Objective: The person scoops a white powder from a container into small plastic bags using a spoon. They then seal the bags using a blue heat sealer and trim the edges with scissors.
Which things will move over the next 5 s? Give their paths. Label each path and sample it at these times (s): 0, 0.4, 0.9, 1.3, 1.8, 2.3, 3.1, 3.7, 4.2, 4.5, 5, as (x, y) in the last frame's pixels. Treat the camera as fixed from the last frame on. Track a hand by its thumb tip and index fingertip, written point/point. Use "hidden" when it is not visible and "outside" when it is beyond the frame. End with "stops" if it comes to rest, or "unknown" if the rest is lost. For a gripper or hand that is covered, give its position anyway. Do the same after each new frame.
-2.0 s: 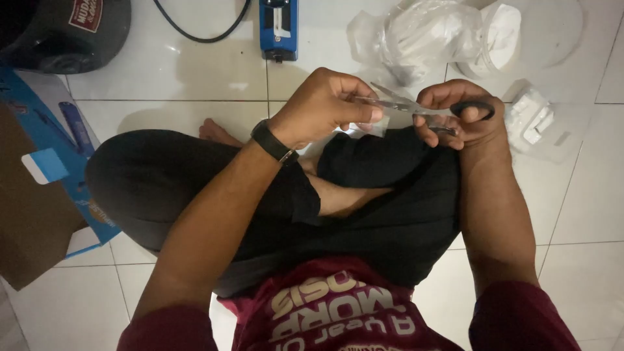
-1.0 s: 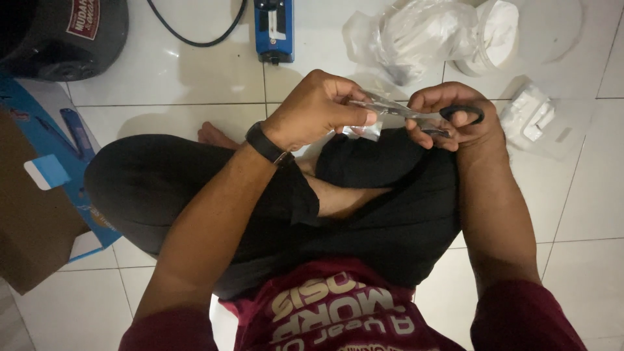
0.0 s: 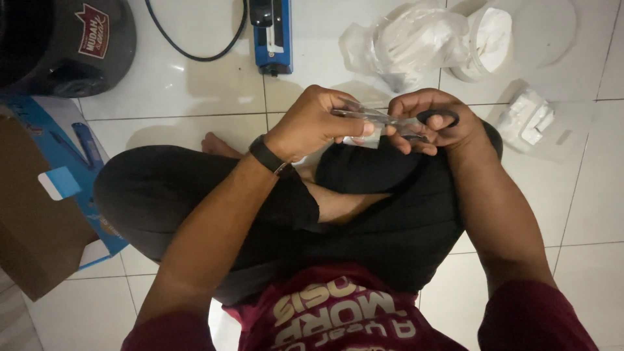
black-handled scissors: (398, 123) (389, 123) (384, 127) (386, 63) (356, 115) (365, 122) stops
small clear plastic bag: (364, 134) (365, 135) (376, 146) (369, 95) (351, 88) (344, 80) (444, 80) (448, 80) (439, 77) stops
left hand: (365, 131)/(371, 122) (370, 132)/(372, 123) (383, 142)/(383, 133) (360, 89)/(364, 88) (347, 90)/(345, 70) (339, 91)/(335, 49) (439, 73)/(433, 70) (448, 73)/(447, 69) (437, 64)/(434, 68) stops
right hand: (437, 124)/(394, 124) (429, 125)/(388, 120) (420, 131)/(383, 121) (393, 89)/(387, 63) (357, 118)/(361, 110) (482, 81)/(504, 56) (479, 73)/(475, 63) (460, 75)/(455, 67) (460, 70)/(458, 62) (448, 74)/(450, 66) (440, 77)/(443, 72)

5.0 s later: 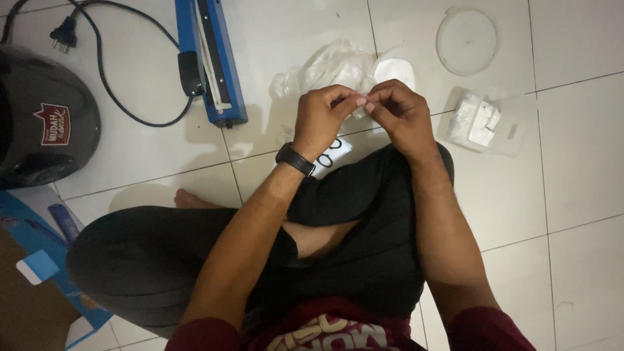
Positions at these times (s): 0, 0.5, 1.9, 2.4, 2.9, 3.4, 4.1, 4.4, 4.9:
small clear plastic bag: (363, 107) (368, 102) (364, 103) (371, 103) (367, 105) (367, 103) (366, 88) stops
left hand: (362, 96)/(361, 97) (359, 97)/(360, 88) (366, 112)/(367, 76) (367, 106)/(371, 79) (361, 100)/(366, 86) (360, 97)/(364, 86) stops
right hand: (367, 105)/(368, 100) (378, 95)/(375, 97) (387, 90)/(367, 100) (377, 100)/(372, 97) (372, 104)/(369, 97) (374, 100)/(372, 96) (396, 108)/(378, 101) (388, 104)/(395, 106) (435, 56)/(441, 50)

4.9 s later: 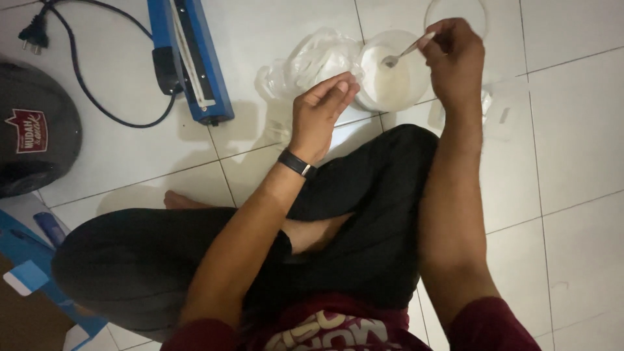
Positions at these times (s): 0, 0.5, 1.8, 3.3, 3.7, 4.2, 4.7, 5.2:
small clear plastic bag: (356, 76) (358, 79) (387, 72) (397, 73) (397, 73) (396, 71) (400, 72) (404, 68)
metal spoon: (408, 51) (413, 60) (458, 48) (469, 48) stops
left hand: (344, 86)/(348, 74) (345, 88)/(351, 77) (376, 76)/(380, 67) (383, 72)/(392, 68) (385, 72)/(393, 68) (385, 70)/(393, 65) (389, 70)/(396, 63) (397, 63)/(403, 60)
right hand: (424, 41)/(429, 35) (433, 52)/(436, 45) (489, 34)/(497, 39) (504, 37)/(511, 37) (504, 40)/(512, 36) (503, 35)/(512, 35) (502, 37)/(510, 35) (499, 40)/(510, 35)

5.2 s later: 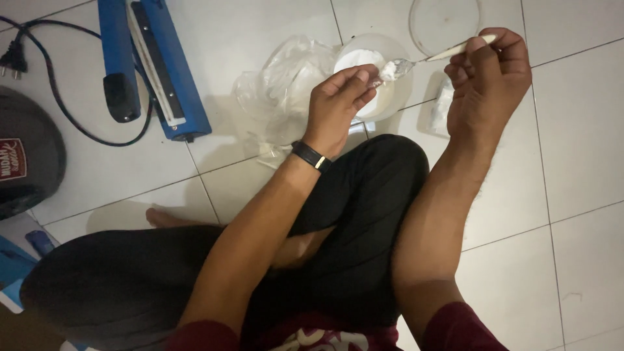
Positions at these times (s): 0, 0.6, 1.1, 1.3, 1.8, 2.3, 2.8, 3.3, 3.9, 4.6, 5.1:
small clear plastic bag: (374, 78) (380, 68) (375, 63) (376, 63) (362, 59) (360, 65) (369, 74) (374, 74) (374, 65) (354, 60) (368, 54)
metal spoon: (439, 56) (429, 54) (422, 57) (433, 54) (401, 66) (404, 70) (457, 45) (442, 47) (431, 57) (397, 68) (386, 83)
left hand: (364, 74)/(374, 69) (369, 65)/(377, 55) (361, 63)/(370, 51) (363, 61)/(372, 49) (348, 57)/(358, 45) (346, 63)/(357, 50) (357, 70)/(367, 61) (362, 71)/(373, 60) (359, 64)/(368, 52) (335, 62)/(350, 50) (349, 57)/(362, 45)
right hand: (474, 45)/(485, 39) (454, 48)/(469, 42) (444, 56)/(464, 53) (460, 53)/(481, 50) (420, 54)/(423, 46) (428, 57)/(430, 50) (498, 43)/(508, 35) (481, 38)/(495, 30) (452, 49)/(476, 49) (422, 60)/(420, 56) (414, 63)/(418, 45)

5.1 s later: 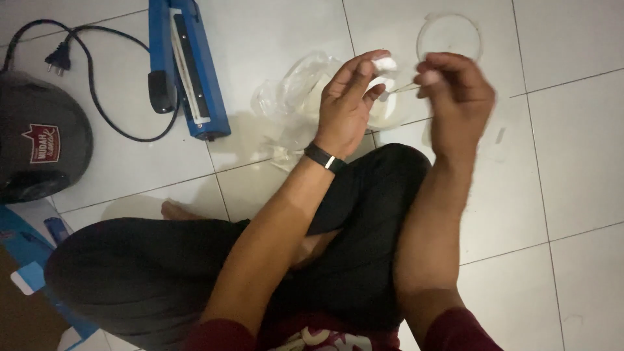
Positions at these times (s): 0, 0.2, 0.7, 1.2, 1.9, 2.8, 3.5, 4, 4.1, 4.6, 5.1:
small clear plastic bag: (384, 64) (391, 68) (397, 66) (402, 67) (396, 77) (403, 74) (387, 84) (393, 84) (393, 84) (363, 93) (241, 137)
left hand: (367, 65)/(379, 57) (374, 64)/(388, 56) (384, 70)/(391, 56) (392, 68)/(397, 60) (390, 72)/(395, 75) (366, 73)/(370, 58) (376, 81)/(383, 73) (364, 84)/(372, 76) (366, 87)/(372, 77) (344, 103)/(352, 93) (231, 139)/(238, 131)
right hand: (424, 74)/(428, 59) (408, 71)/(407, 70) (416, 67)/(412, 67) (416, 67)/(414, 67) (400, 73)/(400, 72) (418, 74)/(416, 80) (398, 75)/(395, 80) (405, 75)/(404, 82) (407, 71)/(405, 79) (372, 77)/(372, 83) (242, 123)/(248, 130)

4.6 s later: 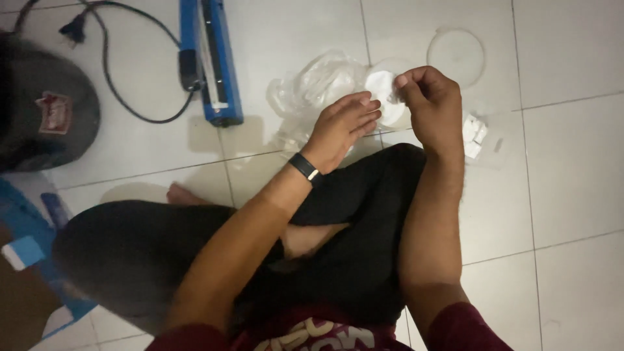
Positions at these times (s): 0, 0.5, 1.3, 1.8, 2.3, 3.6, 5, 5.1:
small clear plastic bag: (388, 92) (270, 123) (232, 115) (214, 109) (199, 100) (205, 91) stops
blue heat sealer: (210, 59) (210, 59) (210, 59) (210, 59) (210, 59) (210, 59) (213, 71) (213, 71)
left hand: (367, 100)/(372, 93) (260, 124)/(267, 117) (231, 112)/(236, 103) (212, 108)/(214, 105) (197, 101)/(205, 98) (192, 88)/(197, 89) (197, 90)/(202, 100) (197, 90)/(202, 94)
right hand: (399, 77)/(397, 83) (275, 109)/(278, 117) (240, 110)/(242, 115) (218, 102)/(220, 105) (204, 95)/(208, 100) (195, 78)/(159, 73) (214, 114)/(188, 110) (212, 114)/(187, 110)

